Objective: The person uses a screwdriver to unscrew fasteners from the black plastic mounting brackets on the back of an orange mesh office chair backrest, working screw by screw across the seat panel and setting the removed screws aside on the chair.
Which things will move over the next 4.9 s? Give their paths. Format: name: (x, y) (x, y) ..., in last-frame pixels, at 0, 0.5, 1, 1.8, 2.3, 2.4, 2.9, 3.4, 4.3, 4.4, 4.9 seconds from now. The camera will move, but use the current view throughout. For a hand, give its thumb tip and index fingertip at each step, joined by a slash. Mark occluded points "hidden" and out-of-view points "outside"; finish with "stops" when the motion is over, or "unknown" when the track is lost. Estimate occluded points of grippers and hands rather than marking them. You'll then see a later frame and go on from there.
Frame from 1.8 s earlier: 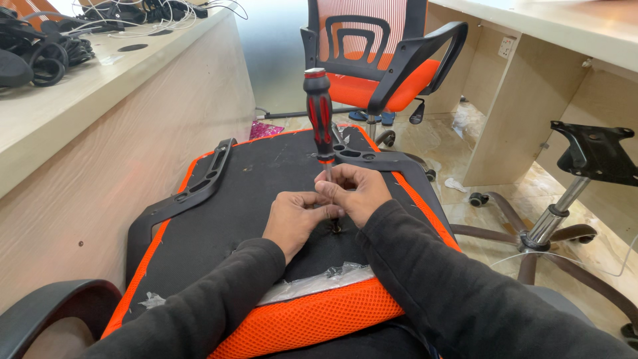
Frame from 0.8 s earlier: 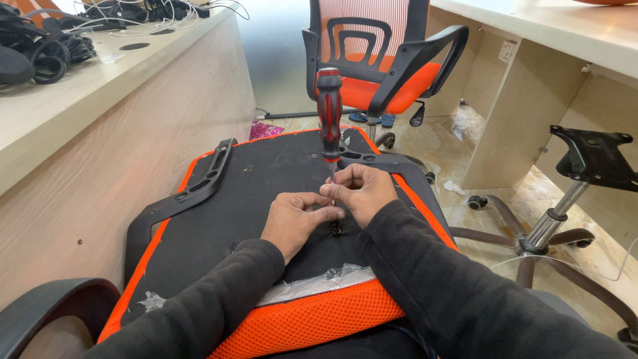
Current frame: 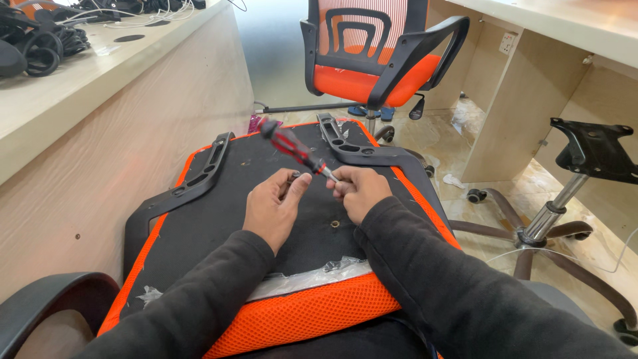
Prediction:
red and black screwdriver: (307, 161) (305, 218) stops
dark metal screw: (295, 176) (260, 167) (279, 165) (309, 167) hidden hidden hidden hidden hidden hidden hidden
left hand: (306, 178)/(302, 187) (252, 150)/(265, 167) (275, 158)/(287, 172) (309, 172)/(316, 177) (307, 186)/(307, 175) (306, 185)/(306, 177) stops
right hand: (337, 186)/(328, 188) (328, 217)/(322, 209) (297, 217)/(283, 195) (327, 200)/(329, 206) (330, 217)/(334, 213) (329, 219)/(334, 214) (321, 230)/(336, 213) (318, 229)/(332, 211) (324, 225)/(329, 214) (323, 221)/(332, 215) (321, 229)/(341, 218)

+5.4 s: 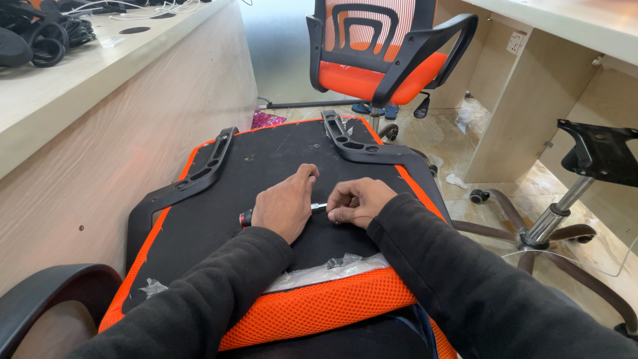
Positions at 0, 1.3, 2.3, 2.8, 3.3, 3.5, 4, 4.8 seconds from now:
red and black screwdriver: (307, 208) (307, 208) (338, 143) (351, 132) (336, 136) (328, 139) (323, 140) (318, 140)
left hand: (313, 181)/(312, 175) (313, 180)/(313, 173) (314, 180)/(303, 183) (316, 176)/(308, 204) (325, 206)/(326, 195) (334, 212)/(337, 201) (340, 206)/(345, 207) (337, 208)/(343, 207)
right hand: (323, 219)/(332, 208) (323, 197)/(328, 189) (340, 164)/(334, 165) (341, 159)/(336, 160) (331, 168)/(326, 163) (326, 174)/(330, 171) (327, 174)/(317, 174) (324, 175)/(318, 171)

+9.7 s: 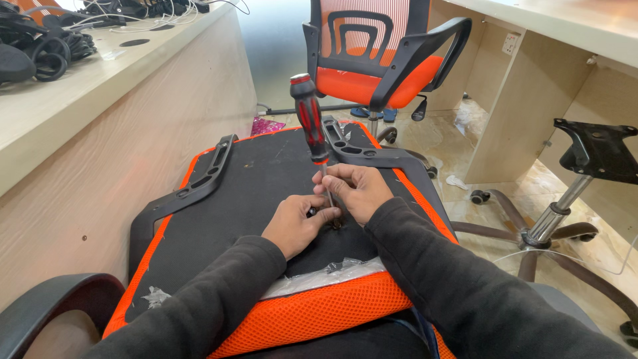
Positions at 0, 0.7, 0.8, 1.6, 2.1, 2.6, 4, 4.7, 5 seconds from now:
red and black screwdriver: (317, 146) (336, 145) (339, 143) (330, 145) (329, 145) (331, 145) (323, 147) stops
right hand: (325, 179)/(317, 180) (330, 180)/(331, 177) (331, 176)/(328, 174) (327, 179)/(323, 179) (327, 180)/(322, 177) (331, 177)/(325, 178) (325, 180)/(319, 179) (326, 185)/(330, 183) (327, 180)/(318, 181)

